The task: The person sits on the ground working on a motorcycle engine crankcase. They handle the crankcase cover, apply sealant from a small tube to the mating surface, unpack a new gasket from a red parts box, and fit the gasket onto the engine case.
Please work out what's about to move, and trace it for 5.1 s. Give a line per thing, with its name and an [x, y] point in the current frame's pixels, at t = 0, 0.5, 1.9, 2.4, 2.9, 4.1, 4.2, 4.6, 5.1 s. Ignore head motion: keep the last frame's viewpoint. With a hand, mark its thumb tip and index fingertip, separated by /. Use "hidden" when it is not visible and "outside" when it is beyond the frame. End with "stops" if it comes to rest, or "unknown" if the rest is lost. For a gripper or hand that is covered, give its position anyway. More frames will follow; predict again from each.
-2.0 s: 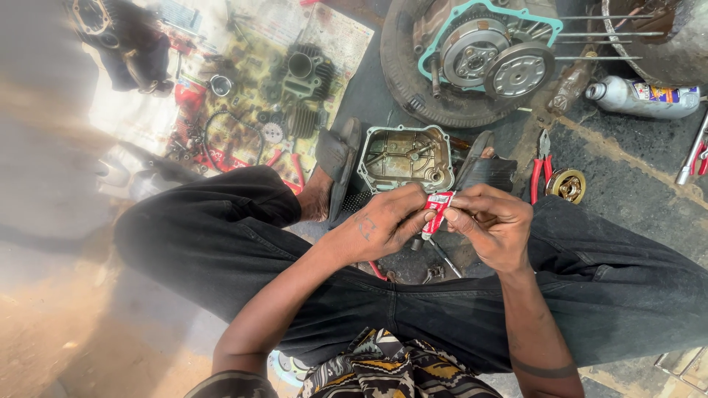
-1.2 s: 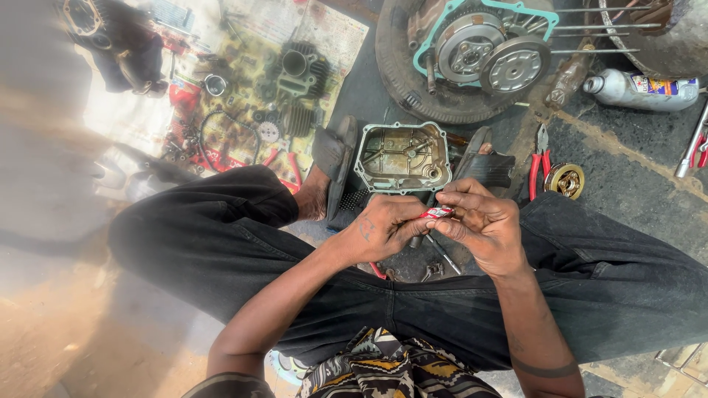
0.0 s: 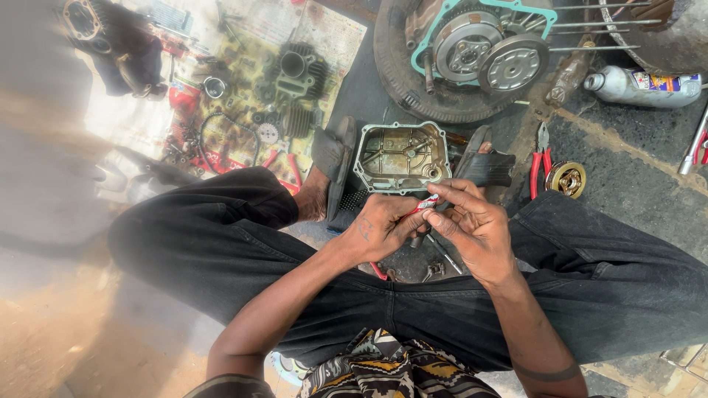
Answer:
small red and white sealant tube: [427, 203] [428, 201] [392, 146] [398, 150] hidden hidden hidden hidden hidden
metal crankcase cover: [402, 157] [402, 157] [402, 157] [393, 152] [390, 150] [379, 147] [378, 147] stops
left hand: [428, 216]/[426, 221] [426, 215]/[413, 217] [388, 155]/[384, 151] [382, 166]/[387, 158] [386, 170]/[390, 162] [390, 172]/[391, 165] [390, 172]/[392, 166] [392, 173]/[394, 164] [391, 174]/[389, 173]
right hand: [432, 220]/[429, 189] [425, 225]/[425, 192] [464, 156]/[451, 145] [466, 147]/[444, 125] [476, 142]/[441, 125] [476, 168]/[450, 154] [472, 166]/[445, 151] [468, 166]/[443, 153] [452, 193]/[436, 177]

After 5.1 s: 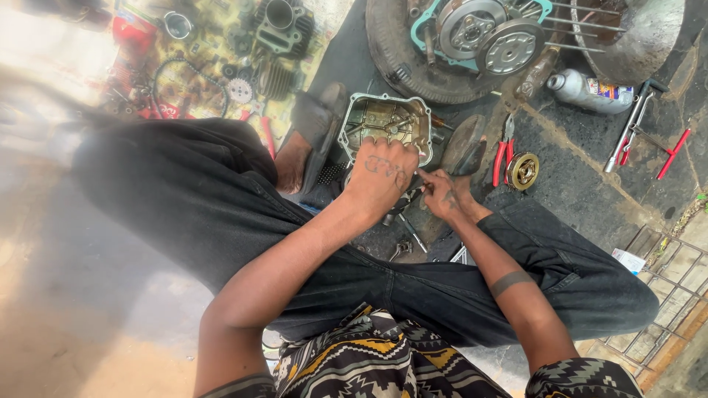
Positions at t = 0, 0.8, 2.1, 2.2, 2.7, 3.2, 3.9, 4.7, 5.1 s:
small red and white sealant tube: hidden hidden hidden hidden hidden hidden hidden [388, 114] [357, 112]
left hand: [403, 164]/[401, 163] [403, 171]/[398, 169] [403, 168]/[400, 167] [404, 169]/[400, 169] [401, 168]/[398, 167] [406, 173]/[400, 168] [408, 173]/[399, 170] [368, 125]/[370, 115] [351, 111]/[349, 105]
right hand: [427, 193]/[414, 175] [401, 186]/[410, 178] [368, 206]/[383, 181] [367, 206]/[382, 179] [355, 213]/[365, 183] [400, 176]/[397, 176] [385, 169]/[386, 164] [351, 197]/[357, 171] [414, 160]/[424, 157]

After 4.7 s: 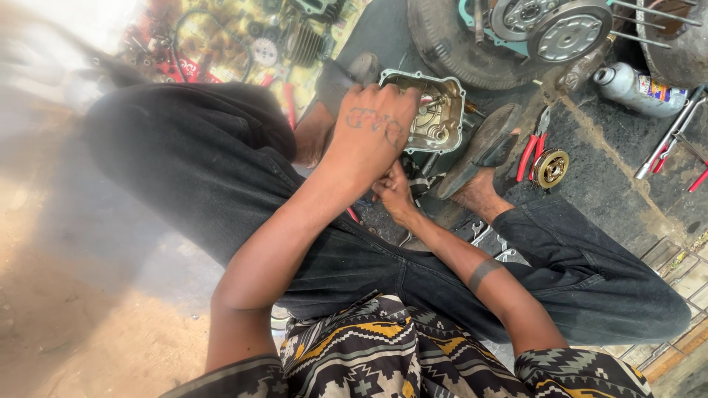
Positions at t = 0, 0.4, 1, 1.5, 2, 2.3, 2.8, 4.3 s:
small red and white sealant tube: [425, 99] [386, 95] [376, 112] [383, 149] hidden hidden hidden hidden
metal crankcase cover: [418, 113] [417, 112] [409, 126] [401, 123] stops
left hand: [403, 109]/[406, 99] [380, 94]/[378, 87] [368, 108]/[365, 103] [375, 156]/[371, 152] [374, 131]/[372, 121] stops
right hand: [371, 184]/[379, 157] [439, 152]/[449, 149] [472, 144]/[463, 140] [463, 138]/[462, 133] [448, 144]/[428, 140] [445, 146]/[428, 141] [436, 156]/[421, 150] [382, 215]/[399, 173]

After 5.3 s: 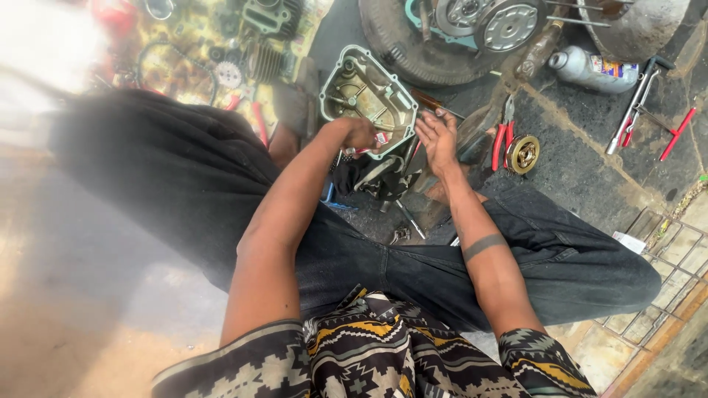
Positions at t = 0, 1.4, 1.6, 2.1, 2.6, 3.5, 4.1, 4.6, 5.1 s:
small red and white sealant tube: [381, 139] [393, 136] [392, 138] [392, 138] [391, 138] [386, 136] [379, 85] [375, 83] [373, 111]
metal crankcase cover: [370, 101] [382, 99] [381, 100] [381, 101] [379, 98] [378, 97] [389, 100] [392, 96] [390, 103]
left hand: [377, 149]/[376, 149] [390, 145]/[385, 135] [388, 147]/[383, 138] [384, 150]/[381, 140] [381, 150]/[381, 141] [383, 145]/[371, 129] [371, 85]/[367, 82] [363, 79]/[364, 80] [364, 104]/[359, 98]
right hand: [432, 121]/[438, 111] [417, 152]/[429, 125] [406, 159]/[424, 127] [396, 166]/[424, 132] [389, 178]/[415, 138] [393, 196]/[393, 157] [397, 179]/[416, 139] [400, 180]/[400, 153] [415, 160]/[437, 135]

